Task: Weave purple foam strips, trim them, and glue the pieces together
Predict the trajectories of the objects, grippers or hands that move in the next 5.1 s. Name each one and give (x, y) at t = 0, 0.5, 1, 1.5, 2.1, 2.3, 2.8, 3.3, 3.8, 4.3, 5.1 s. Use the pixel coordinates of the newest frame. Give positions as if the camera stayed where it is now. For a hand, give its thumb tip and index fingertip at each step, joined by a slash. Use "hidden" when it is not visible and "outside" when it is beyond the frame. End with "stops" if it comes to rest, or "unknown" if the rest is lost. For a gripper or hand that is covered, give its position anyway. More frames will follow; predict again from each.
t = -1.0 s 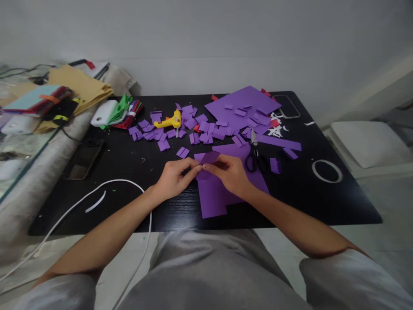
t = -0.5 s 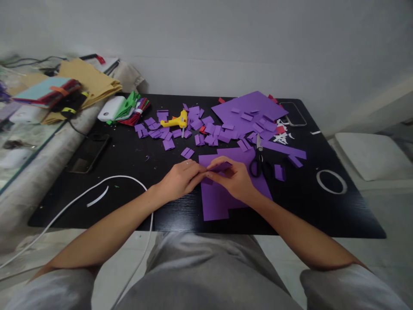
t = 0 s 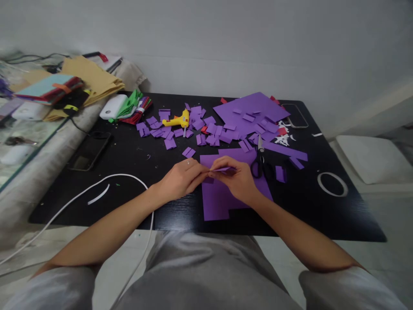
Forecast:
left hand: (207, 175)/(209, 174) (207, 170)/(204, 174) (208, 167)/(202, 173) (209, 166)/(202, 172) (211, 171)/(196, 171) (210, 171)/(195, 171) (208, 174)/(197, 176) (209, 171)/(198, 172) (208, 175)/(197, 173) (205, 176)/(199, 173) (208, 173)/(200, 171)
right hand: (208, 173)/(212, 172) (210, 168)/(213, 168) (211, 164)/(215, 170) (213, 163)/(215, 166) (208, 169)/(211, 172) (208, 168)/(211, 170) (209, 173)/(215, 176) (208, 171)/(215, 174) (207, 174)/(214, 176) (207, 174)/(213, 175) (209, 171)/(214, 171)

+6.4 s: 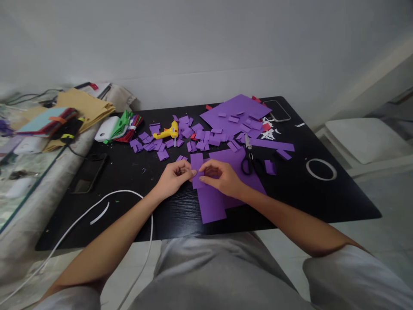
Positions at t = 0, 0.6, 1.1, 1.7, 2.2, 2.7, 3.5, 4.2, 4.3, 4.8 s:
left hand: (199, 173)/(191, 174) (198, 176)/(196, 168) (197, 172)/(195, 170) (196, 168)/(195, 168) (196, 172)/(190, 167) (193, 167)/(182, 160) (197, 176)/(195, 158) (199, 172)/(190, 169) (199, 171)/(190, 168) (199, 172)/(194, 163)
right hand: (199, 179)/(200, 172) (199, 176)/(201, 167) (199, 174)/(200, 168) (201, 170)/(203, 168) (203, 169)/(205, 159) (200, 175)/(203, 167) (199, 174)/(201, 173) (200, 173)/(207, 166) (200, 173)/(208, 166) (200, 174)/(201, 162)

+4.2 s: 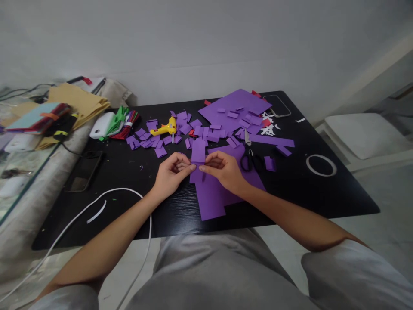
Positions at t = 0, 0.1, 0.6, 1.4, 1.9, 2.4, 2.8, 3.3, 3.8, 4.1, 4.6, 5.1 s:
left hand: (198, 168)/(189, 165) (198, 168)/(189, 165) (198, 168)/(193, 160) (195, 167)/(195, 165) (197, 169)/(195, 166) (195, 167)/(195, 166) (194, 168)/(197, 166) (195, 171)/(199, 169) (194, 170)/(198, 168) (195, 171)/(199, 170) (198, 173)/(199, 164) (197, 172)/(194, 164)
right hand: (199, 170)/(207, 162) (199, 170)/(207, 162) (199, 171)/(200, 158) (201, 166)/(201, 163) (200, 167)/(203, 165) (199, 168)/(203, 166) (200, 167)/(202, 166) (200, 167)/(203, 167) (200, 168)/(201, 166) (200, 170)/(200, 169) stops

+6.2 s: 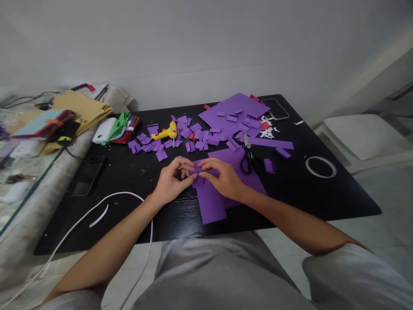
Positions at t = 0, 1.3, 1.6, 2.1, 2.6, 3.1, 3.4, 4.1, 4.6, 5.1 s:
left hand: (198, 175)/(193, 167) (197, 179)/(193, 167) (195, 179)/(192, 166) (194, 177)/(190, 165) (193, 173)/(194, 172) (195, 174)/(195, 168) (193, 171)/(194, 168) (195, 171)/(196, 166) (195, 167)/(197, 164) (192, 167)/(194, 163)
right hand: (200, 173)/(201, 174) (203, 179)/(204, 178) (204, 178)/(205, 178) (204, 176)/(206, 176) (199, 174)/(198, 167) (201, 172)/(200, 168) (200, 172)/(202, 163) (199, 176)/(200, 172) (200, 177)/(196, 168) (200, 175)/(194, 170)

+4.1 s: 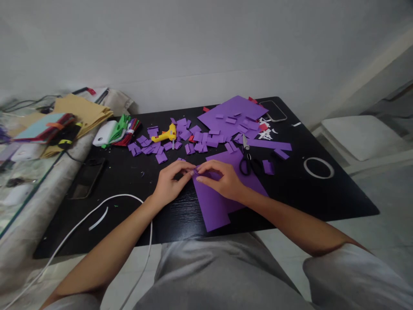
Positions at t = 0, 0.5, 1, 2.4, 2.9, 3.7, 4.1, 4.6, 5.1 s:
left hand: (195, 172)/(195, 168) (194, 169)/(196, 166) (191, 168)/(193, 165) (198, 176)/(195, 172) (199, 176)/(195, 177) (200, 177)/(196, 180) (200, 177)/(194, 181) (197, 172)/(191, 181) (195, 170)/(190, 179)

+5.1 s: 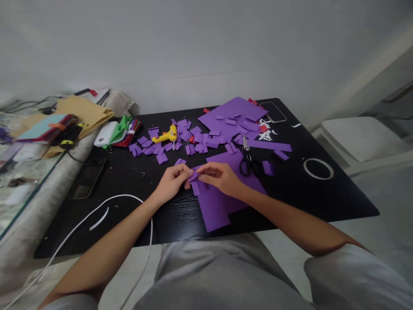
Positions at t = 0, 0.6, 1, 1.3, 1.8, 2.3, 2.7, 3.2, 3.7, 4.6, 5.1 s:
left hand: (196, 170)/(190, 180) (193, 168)/(194, 175) (200, 181)/(197, 168) (200, 181)/(197, 168) (197, 178)/(197, 167) (192, 171)/(190, 164) (189, 167)/(189, 163) (189, 170)/(191, 166) (193, 173)/(197, 169) (193, 172)/(195, 165) (193, 172)/(196, 169)
right hand: (198, 179)/(196, 173) (199, 172)/(198, 170) (203, 165)/(207, 170) (206, 161)/(209, 165) (211, 155)/(216, 162) (214, 153)/(218, 158) (208, 161)/(217, 143) (198, 176)/(202, 154) (203, 172)/(198, 162) (204, 169)/(200, 160) (204, 169)/(199, 164)

